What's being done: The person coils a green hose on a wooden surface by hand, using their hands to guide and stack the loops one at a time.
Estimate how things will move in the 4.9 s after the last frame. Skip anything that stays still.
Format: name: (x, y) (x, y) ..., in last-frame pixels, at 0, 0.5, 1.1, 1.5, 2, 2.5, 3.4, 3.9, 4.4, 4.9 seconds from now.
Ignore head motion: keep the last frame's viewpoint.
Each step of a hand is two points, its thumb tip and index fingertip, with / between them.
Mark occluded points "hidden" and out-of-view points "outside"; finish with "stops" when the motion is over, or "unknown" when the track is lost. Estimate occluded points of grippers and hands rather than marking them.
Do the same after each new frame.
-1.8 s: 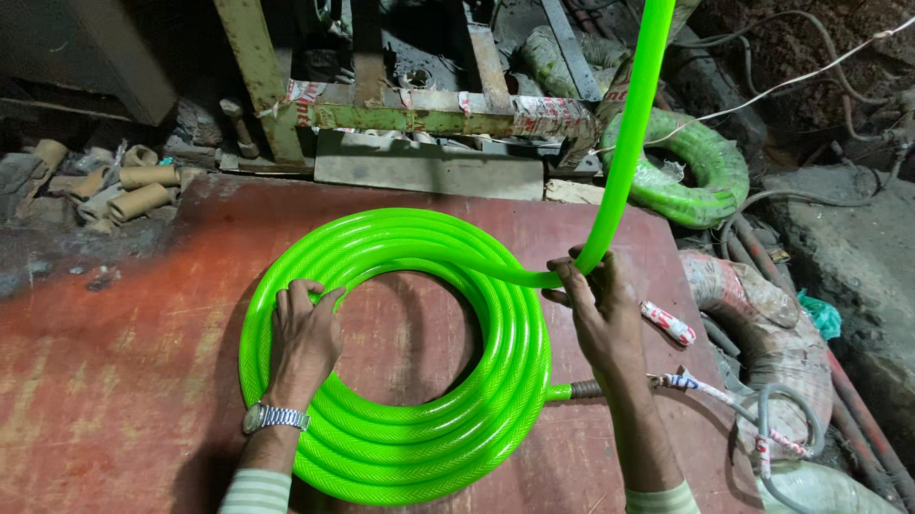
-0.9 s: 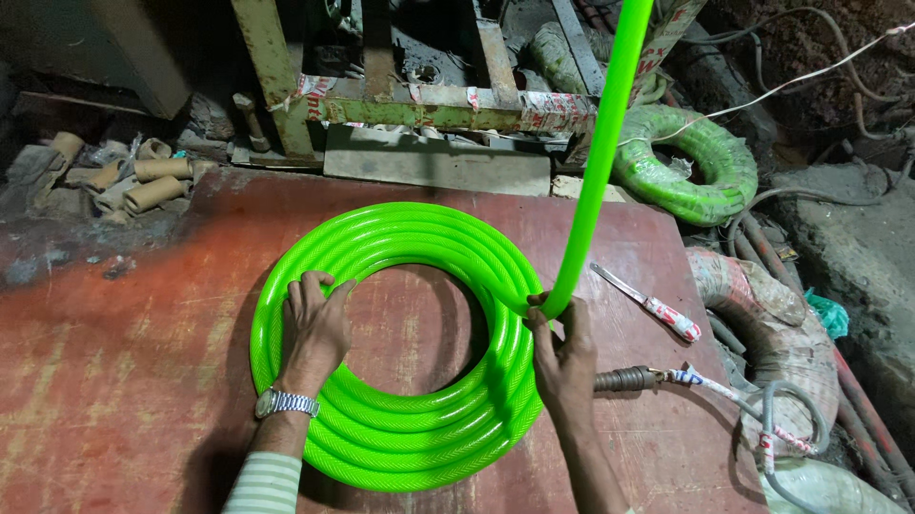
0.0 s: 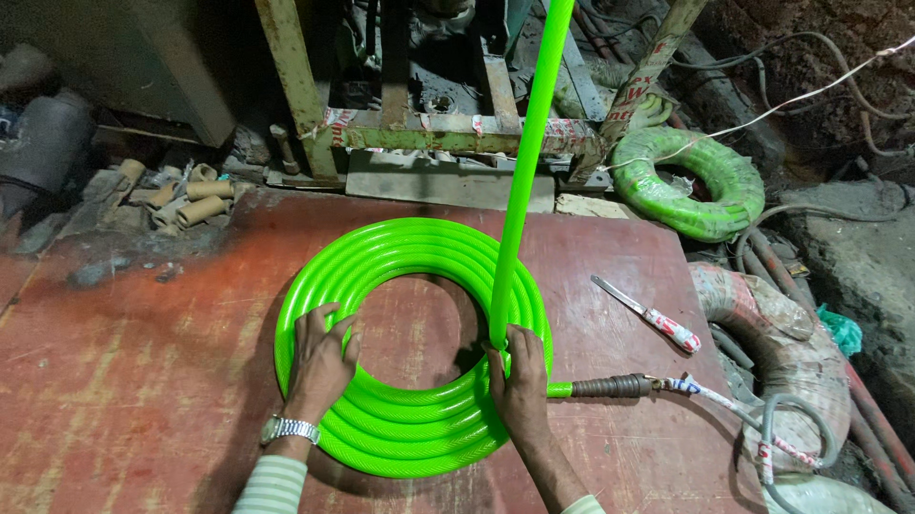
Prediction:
bright green hose: (419, 247) (417, 247) (439, 250) (427, 246) (429, 246) (423, 247) (413, 248) stops
left hand: (357, 338)/(356, 316) (359, 351)/(355, 330) (436, 239)/(420, 210) (399, 269)/(391, 243) (362, 296)/(359, 268) (340, 329)/(345, 304) (321, 341)/(332, 319) (322, 328)/(321, 302) (324, 326)/(320, 306) (333, 333)/(313, 303)
right hand: (494, 349)/(502, 331) (488, 359)/(491, 339) (483, 371)/(471, 345) (483, 369)/(477, 342) (508, 359)/(498, 331) (504, 348)/(502, 330) (473, 341)/(495, 316) (478, 342)/(501, 316) stops

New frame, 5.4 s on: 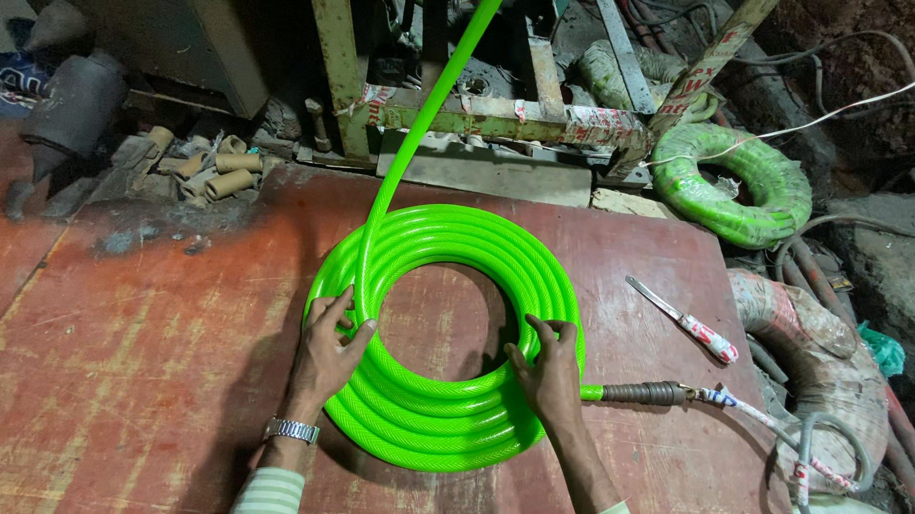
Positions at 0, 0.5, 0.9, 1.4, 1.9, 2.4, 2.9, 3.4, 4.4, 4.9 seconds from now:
left hand: (371, 327)/(348, 291) (373, 327)/(361, 292) (372, 324)/(368, 289) (374, 325)/(370, 295) stops
right hand: (508, 349)/(530, 318) (483, 143)/(509, 118) outside (555, 144)/(576, 135) (612, 208)/(630, 196) (585, 245)/(607, 234) (561, 270)/(583, 260) (551, 292)/(572, 284) (541, 341)/(556, 322) (540, 362)/(556, 335)

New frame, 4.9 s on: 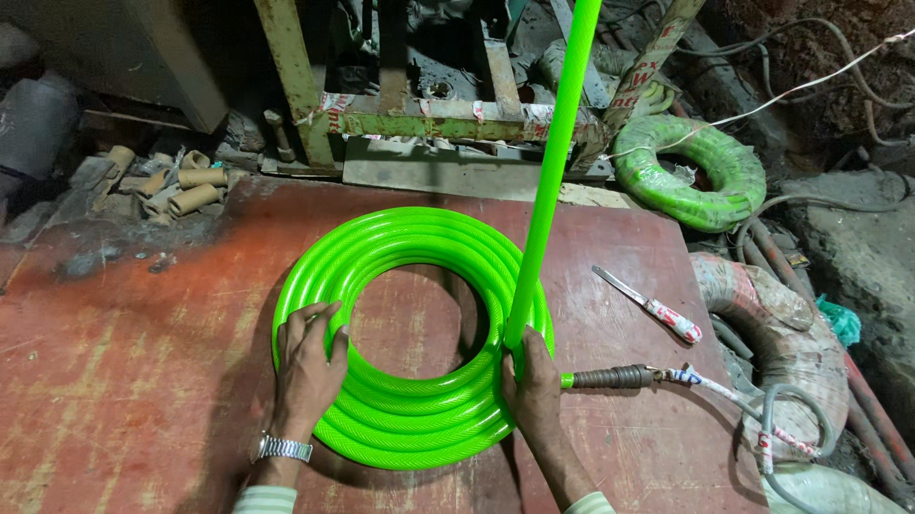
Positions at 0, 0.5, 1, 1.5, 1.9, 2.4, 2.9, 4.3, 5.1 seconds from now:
bright green hose: (419, 237) (453, 237) (477, 248) (439, 239) (429, 240) (420, 239) stops
left hand: (345, 333)/(338, 305) (456, 249)/(442, 214) (472, 228)/(467, 213) (406, 275)/(407, 249) (369, 318)/(378, 279) (355, 342)/(373, 314) (352, 350)/(373, 319) (320, 321)/(346, 326) (325, 333)/(305, 296)
right hand: (511, 356)/(524, 328) (508, 370)/(507, 338) (511, 373)/(499, 339) (513, 369)/(499, 333) (523, 336)/(525, 316) (509, 336)/(527, 306) (512, 335)/(522, 306) (485, 366)/(517, 327) (451, 408)/(450, 404)

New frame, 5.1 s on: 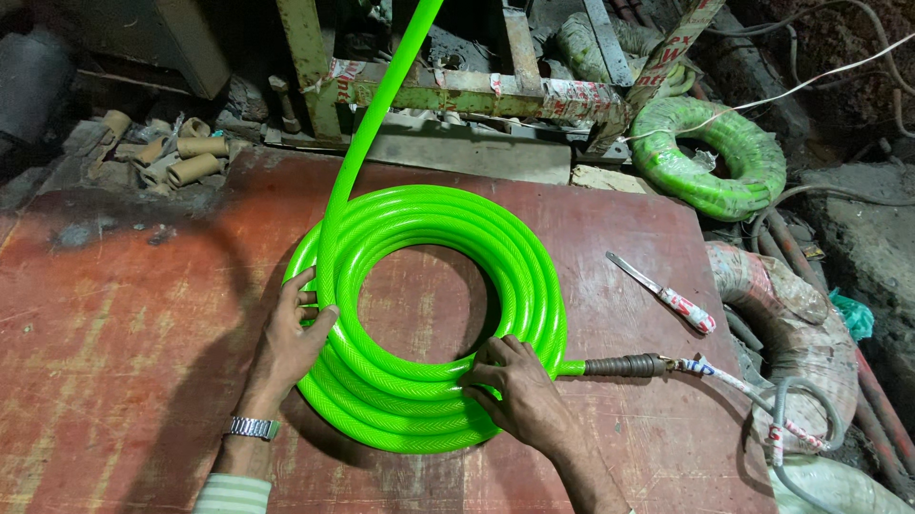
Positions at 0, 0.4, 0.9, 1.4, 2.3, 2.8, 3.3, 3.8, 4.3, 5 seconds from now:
left hand: (332, 311)/(311, 271) (331, 313)/(308, 266) (333, 313)/(318, 270) (334, 295)/(323, 266) (332, 295)/(320, 259) (331, 295)/(336, 267) stops
right hand: (463, 391)/(462, 386) (456, 404)/(450, 384) (433, 400)/(420, 386) (442, 269)/(431, 254) outside (625, 86)/(636, 79) (626, 142)/(641, 141) (610, 179)/(627, 165) (596, 211)/(610, 202) (562, 258)/(574, 246)

